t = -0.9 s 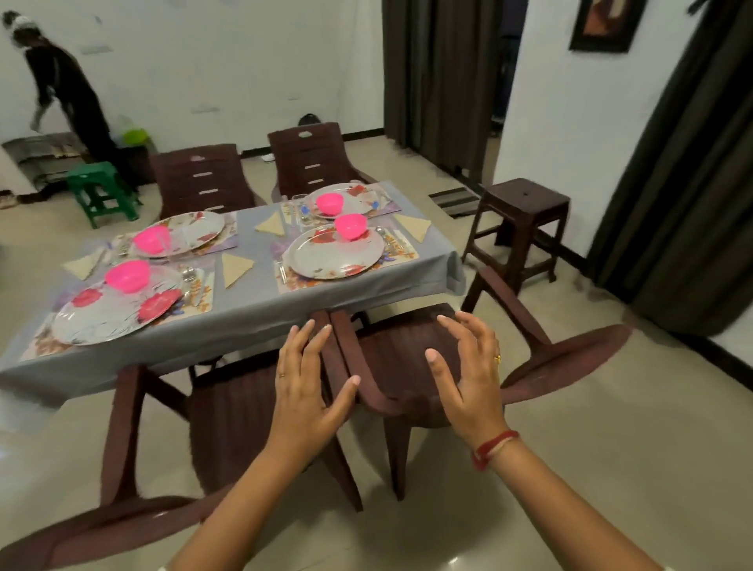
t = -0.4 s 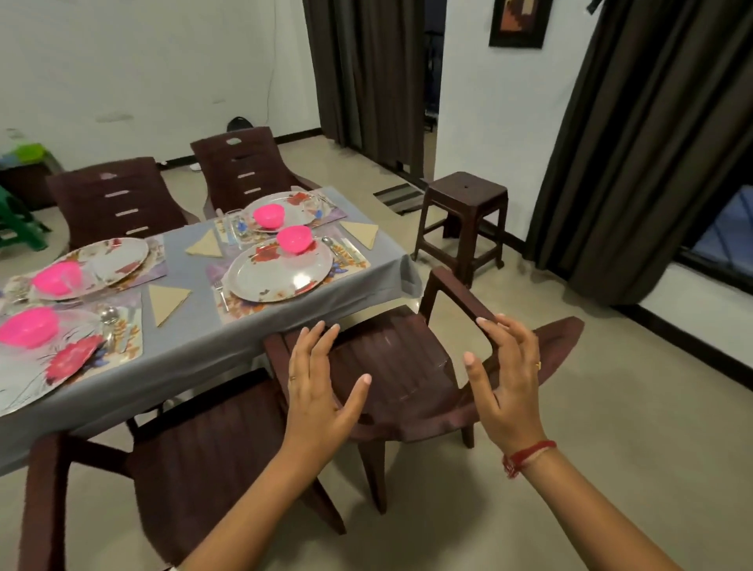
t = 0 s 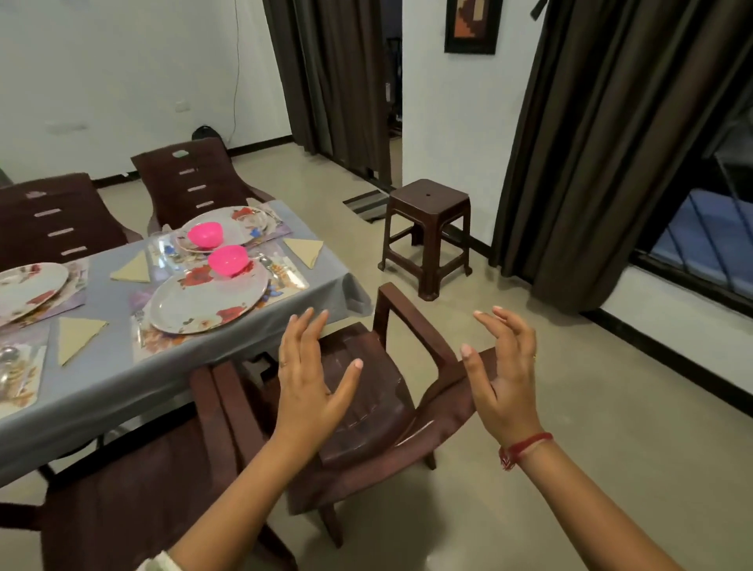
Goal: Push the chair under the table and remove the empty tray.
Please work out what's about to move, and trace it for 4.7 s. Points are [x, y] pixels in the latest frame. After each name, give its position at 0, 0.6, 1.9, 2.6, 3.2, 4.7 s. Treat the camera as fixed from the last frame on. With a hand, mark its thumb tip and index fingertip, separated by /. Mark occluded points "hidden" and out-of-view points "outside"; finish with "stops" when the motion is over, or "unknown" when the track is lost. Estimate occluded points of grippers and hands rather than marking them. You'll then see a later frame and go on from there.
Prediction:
gray plastic tray: hidden hidden [234, 227] [234, 227] [234, 227] [205, 193]
left hand: [357, 358]/[327, 310] [481, 270]/[445, 250] [371, 165]/[348, 173] [279, 160]/[264, 162] [239, 193]/[229, 203] [231, 209]/[216, 216]
right hand: [466, 341]/[471, 311] [546, 258]/[534, 247] [384, 146]/[372, 146] [290, 132]/[281, 139] [235, 164]/[225, 166] [195, 167]/[179, 166]

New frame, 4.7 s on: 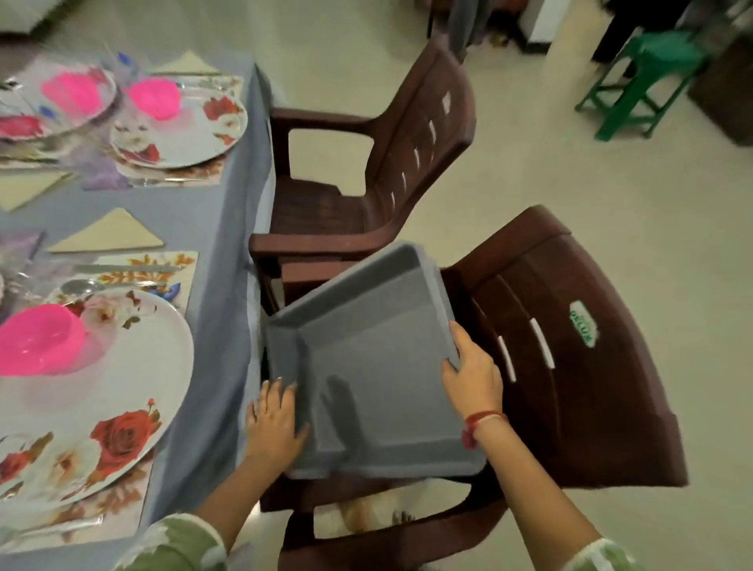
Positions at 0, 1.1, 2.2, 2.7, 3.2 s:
gray plastic tray: [367, 371] [289, 471] outside outside outside
left hand: [305, 425]/[289, 385] outside unknown
right hand: [447, 359]/[450, 316] [487, 354]/[481, 317] outside unknown

